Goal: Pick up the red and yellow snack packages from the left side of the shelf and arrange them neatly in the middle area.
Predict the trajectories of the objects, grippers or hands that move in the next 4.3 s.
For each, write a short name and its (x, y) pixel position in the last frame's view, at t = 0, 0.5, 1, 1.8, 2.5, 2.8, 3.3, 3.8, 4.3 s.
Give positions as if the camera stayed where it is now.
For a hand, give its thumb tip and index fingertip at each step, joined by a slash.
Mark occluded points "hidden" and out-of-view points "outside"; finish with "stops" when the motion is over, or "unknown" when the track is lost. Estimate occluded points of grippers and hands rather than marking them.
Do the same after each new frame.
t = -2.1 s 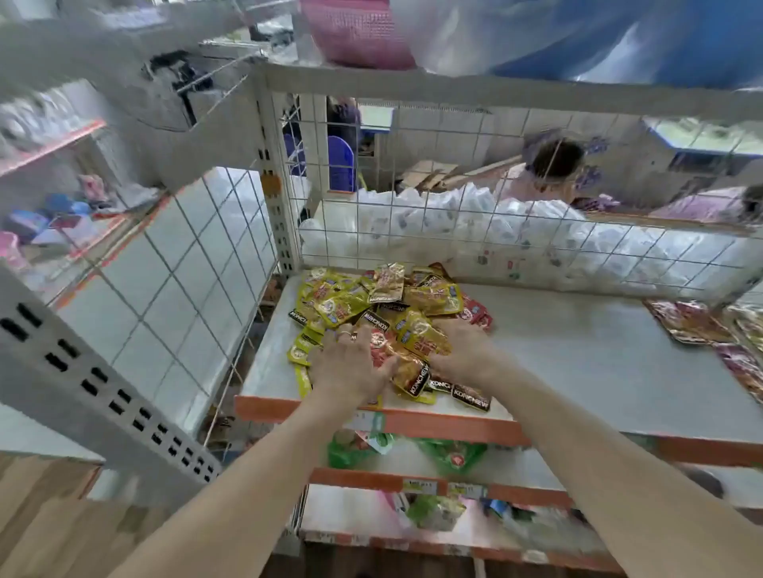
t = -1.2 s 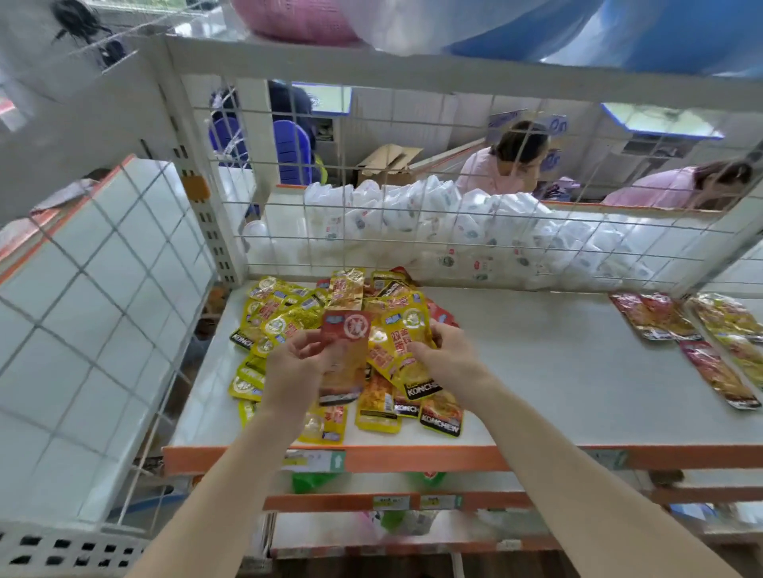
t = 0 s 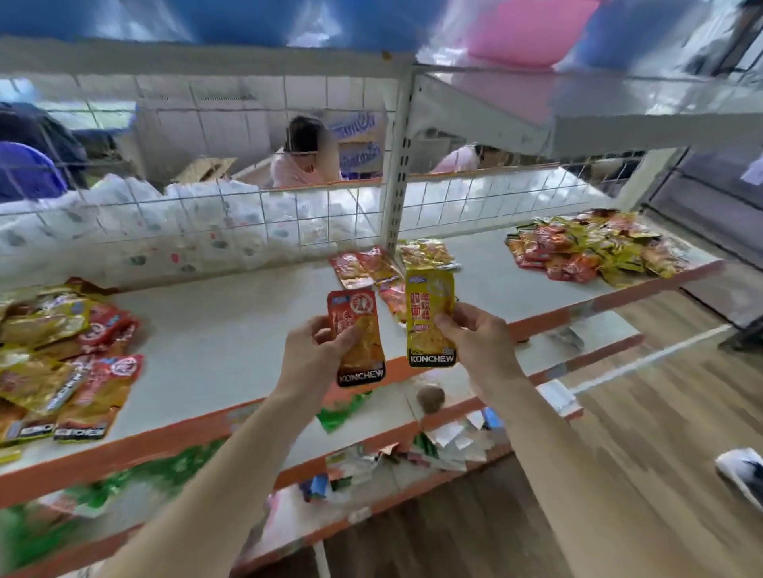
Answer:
red snack packet: (356, 337) (382, 329) (369, 314) (350, 314) stops
yellow snack packet: (430, 317) (470, 304) (471, 295) (459, 285) (463, 276) (460, 278) stops
left hand: (360, 328)/(352, 321) (393, 312)/(372, 303) (380, 307)/(362, 284) (409, 311)/(391, 298) (425, 319)/(405, 302) (429, 315)/(406, 299) stops
right hand: (435, 317)/(431, 310) (481, 306)/(476, 297) (483, 293)/(477, 281) (465, 288)/(465, 272) (447, 310)/(433, 297) (462, 301)/(450, 283) (472, 305)/(453, 287) (465, 310)/(438, 296) (469, 308)/(439, 297)

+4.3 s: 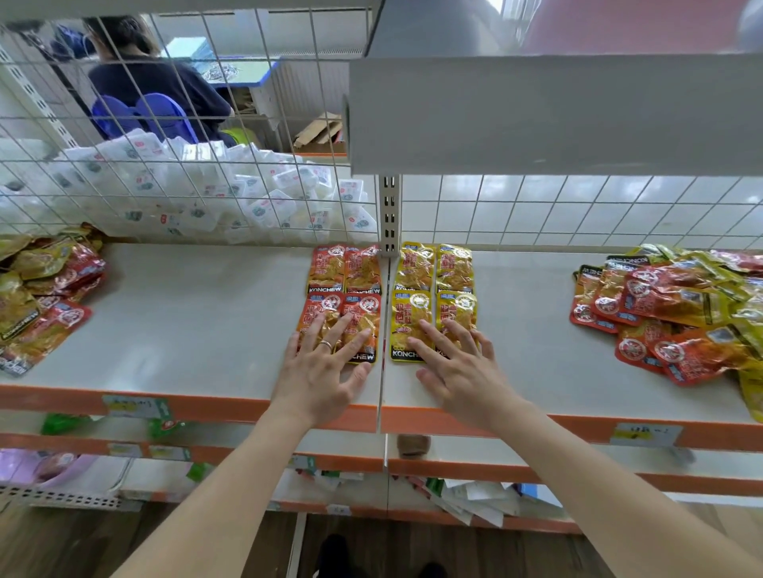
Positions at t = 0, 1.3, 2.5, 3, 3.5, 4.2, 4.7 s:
red snack packet: hidden hidden hidden outside (742, 352) outside outside
left hand: (367, 363)/(366, 322) (406, 377)/(401, 325) outside outside (762, 378)/(725, 345) (756, 402)/(762, 382) outside
right hand: (421, 368)/(408, 334) (480, 376)/(496, 315) outside outside outside outside outside

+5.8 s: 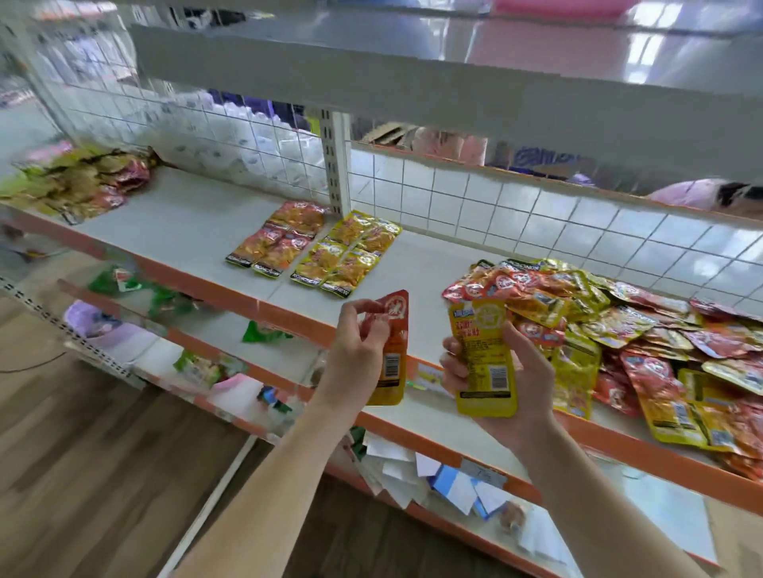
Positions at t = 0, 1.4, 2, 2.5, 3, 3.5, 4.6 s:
red snack packet: (386, 348) (264, 287) (249, 248) (261, 270) stops
yellow snack packet: (483, 358) (341, 289) (302, 273) (304, 288) (299, 286) stops
left hand: (382, 314)/(382, 307) (273, 279)/(267, 264) (259, 251)/(258, 229) (267, 275)/(268, 250) (267, 279)/(280, 254) (273, 275)/(288, 250) (272, 277)/(280, 251)
right hand: (496, 321)/(453, 327) (346, 283)/(355, 272) (307, 266)/(318, 249) (307, 285)/(319, 271) (288, 289)/(312, 265) (284, 284)/(307, 260) (282, 283)/(308, 263)

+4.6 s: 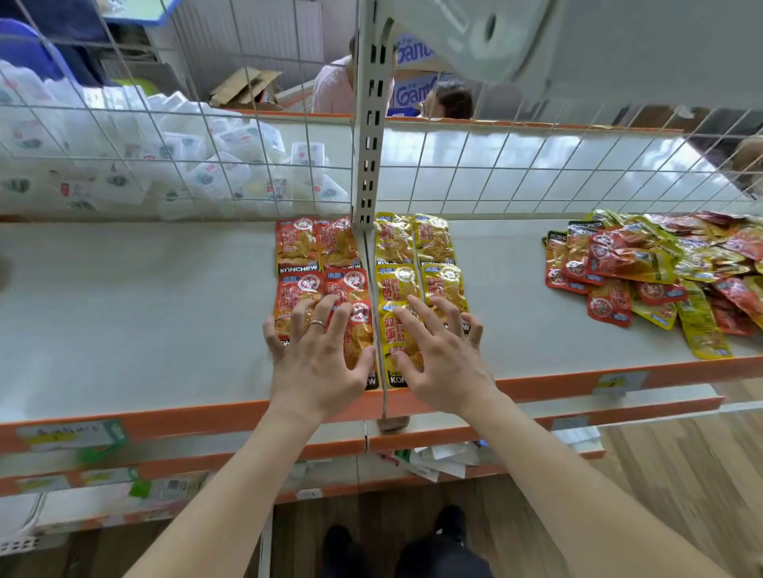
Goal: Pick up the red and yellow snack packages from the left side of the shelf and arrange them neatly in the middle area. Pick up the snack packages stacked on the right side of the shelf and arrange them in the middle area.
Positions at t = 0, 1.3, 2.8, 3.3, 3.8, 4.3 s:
red snack packet: hidden outside (677, 267) (691, 355) (624, 423) (494, 494)
yellow snack packet: hidden outside (752, 297) outside (700, 354) (595, 432)
left hand: (372, 348)/(350, 306) (753, 406)/(735, 345) (664, 270)/(670, 271) (659, 338)/(667, 328) (604, 378)/(608, 369) (467, 448)/(487, 445)
right hand: (394, 352)/(395, 307) outside (737, 308)/(746, 317) outside (680, 374)/(684, 366) (593, 436)/(560, 402)

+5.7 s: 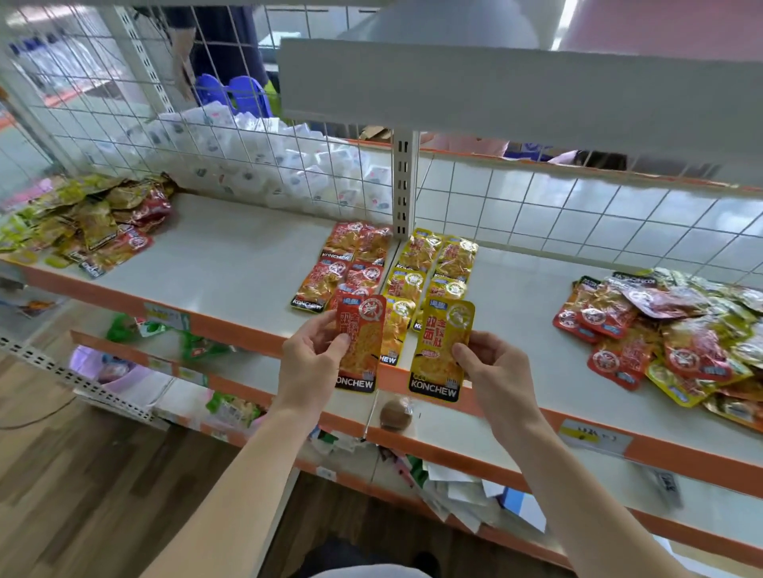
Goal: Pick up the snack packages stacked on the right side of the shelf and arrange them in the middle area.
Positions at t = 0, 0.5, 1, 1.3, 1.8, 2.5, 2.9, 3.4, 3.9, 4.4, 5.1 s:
red snack packet: (359, 342) (306, 297) (308, 308) stops
yellow snack packet: (441, 348) (429, 324) (432, 341) stops
left hand: (347, 334)/(343, 309) (299, 291)/(311, 274) (307, 302)/(311, 288) (317, 300)/(312, 271) (317, 305)/(315, 277) (315, 300)/(307, 272) (393, 320)/(393, 284) (568, 413)/(551, 354) (755, 521)/(710, 442) (713, 441)/(675, 385) (705, 399)/(654, 365)
right hand: (454, 346)/(452, 336) (438, 328)/(438, 320) (444, 342)/(454, 327) (411, 343)/(426, 306) (408, 343)/(426, 307) (409, 339)/(431, 302) (476, 365)/(513, 336) (683, 462)/(715, 429) outside outside (733, 385)/(737, 369)

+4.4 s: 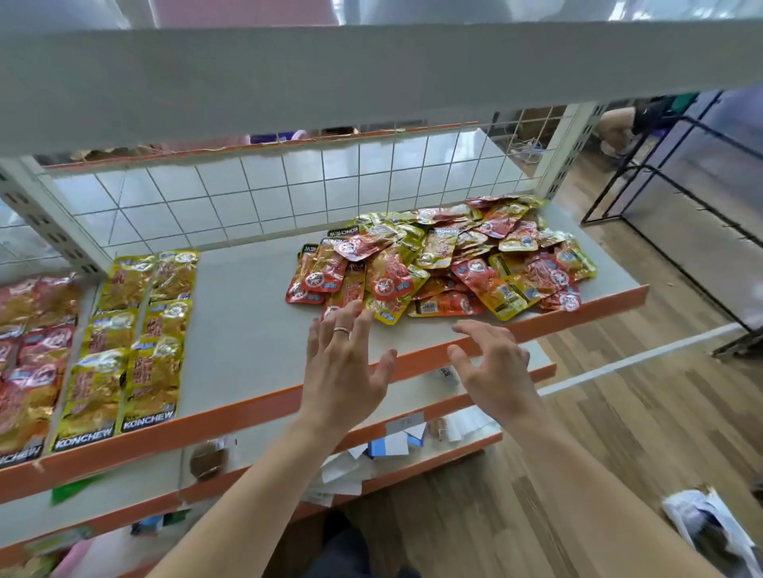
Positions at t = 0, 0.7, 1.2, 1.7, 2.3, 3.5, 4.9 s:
red snack packet: (389, 273) (389, 273) (389, 273) (397, 271) (445, 239) (273, 358) (127, 329)
yellow snack packet: (391, 304) (391, 304) (411, 308) (425, 307) (544, 293) (346, 337) (215, 288)
left hand: (393, 350)/(370, 315) (400, 313)/(368, 301) (394, 331)/(383, 293) (381, 276)/(401, 236) (451, 248)/(447, 236) (274, 356)/(260, 340) (110, 325)/(101, 312)
right hand: (450, 345)/(452, 324) (411, 293)/(413, 279) (428, 315)/(421, 271) (441, 313)/(437, 310) (524, 297)/(514, 285) (356, 336)/(353, 323) (225, 305)/(230, 275)

